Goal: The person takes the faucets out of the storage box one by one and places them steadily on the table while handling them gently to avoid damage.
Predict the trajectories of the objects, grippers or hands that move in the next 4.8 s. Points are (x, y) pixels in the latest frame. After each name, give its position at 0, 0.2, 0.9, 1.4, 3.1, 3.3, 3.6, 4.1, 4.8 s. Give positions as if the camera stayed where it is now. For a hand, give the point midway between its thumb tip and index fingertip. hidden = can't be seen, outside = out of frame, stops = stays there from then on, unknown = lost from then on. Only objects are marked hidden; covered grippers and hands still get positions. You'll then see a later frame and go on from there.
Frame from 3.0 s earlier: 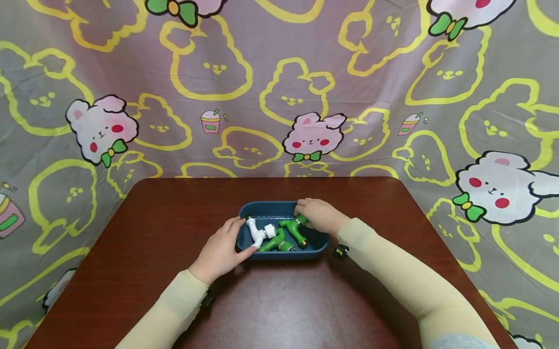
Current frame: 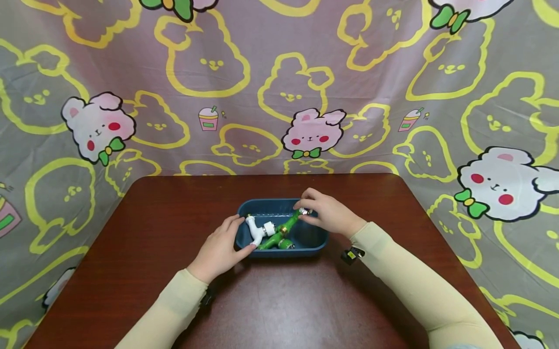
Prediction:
green plastic faucet: (293, 219) (293, 219) (293, 217) (295, 214) (327, 193) (331, 192) (336, 196) (332, 204) (328, 207)
right hand: (296, 217) (297, 215) (300, 218) (302, 216) (334, 189) (339, 188) (343, 191) (338, 199) (334, 201)

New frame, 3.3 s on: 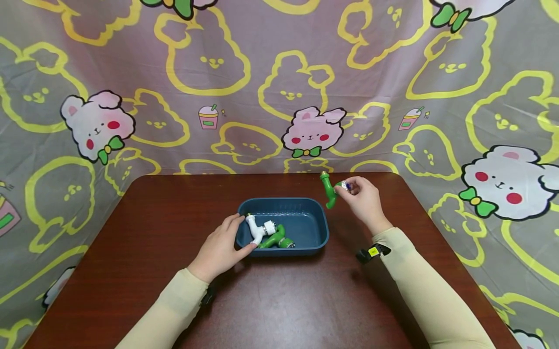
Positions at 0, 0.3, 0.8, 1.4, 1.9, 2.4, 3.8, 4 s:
green plastic faucet: (332, 191) (336, 195) (333, 203) (329, 206) (329, 209) stops
right hand: (340, 187) (343, 190) (338, 198) (335, 200) (333, 200) (335, 201) (341, 203) (342, 204)

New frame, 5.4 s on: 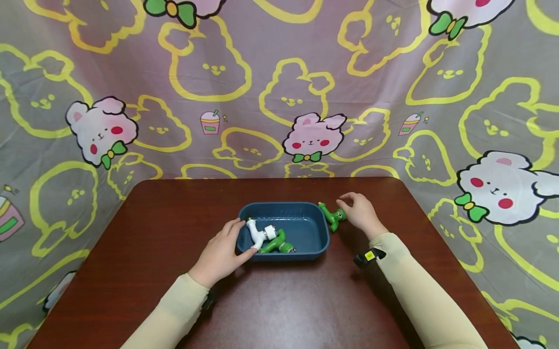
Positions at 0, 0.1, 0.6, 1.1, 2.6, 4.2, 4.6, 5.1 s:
right hand: (339, 201) (336, 200) (317, 205) (296, 225) (285, 250) (293, 239) (293, 242) (295, 243)

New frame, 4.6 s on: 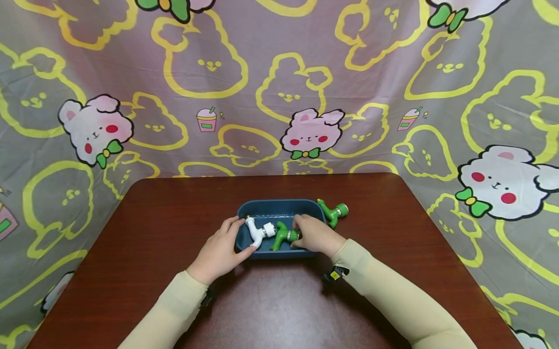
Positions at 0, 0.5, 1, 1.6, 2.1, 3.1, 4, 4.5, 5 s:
green plastic faucet: (284, 235) (284, 234) (284, 233) (285, 230) (289, 231) (290, 233) (290, 233) (290, 229) (296, 216)
right hand: (293, 240) (294, 241) (294, 239) (292, 228) (292, 226) (293, 231) (294, 232) (295, 226) (301, 216)

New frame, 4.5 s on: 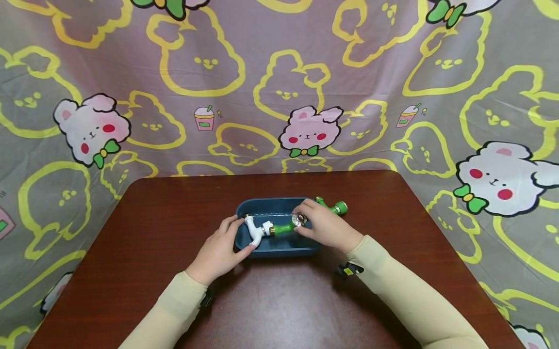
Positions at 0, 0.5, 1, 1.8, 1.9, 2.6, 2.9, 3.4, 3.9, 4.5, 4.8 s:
green plastic faucet: (289, 227) (295, 214) (307, 210) (325, 202) (327, 201) (346, 201) (351, 200) (357, 204) (357, 206) stops
right hand: (294, 224) (300, 215) (309, 207) (330, 197) (332, 196) (350, 193) (356, 193) (362, 196) stops

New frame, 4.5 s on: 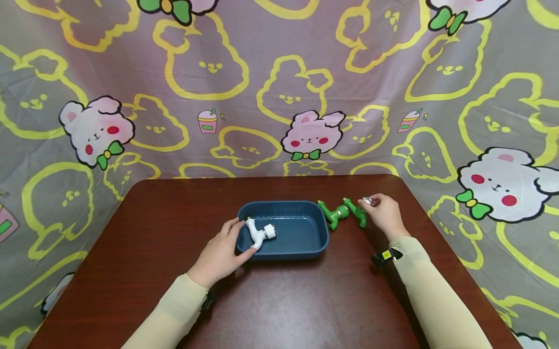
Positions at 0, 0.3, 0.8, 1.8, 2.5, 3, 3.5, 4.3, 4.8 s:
right hand: (365, 202) (365, 202) (366, 201) (370, 203) (371, 205) (370, 207) (371, 206) (360, 195) (342, 195)

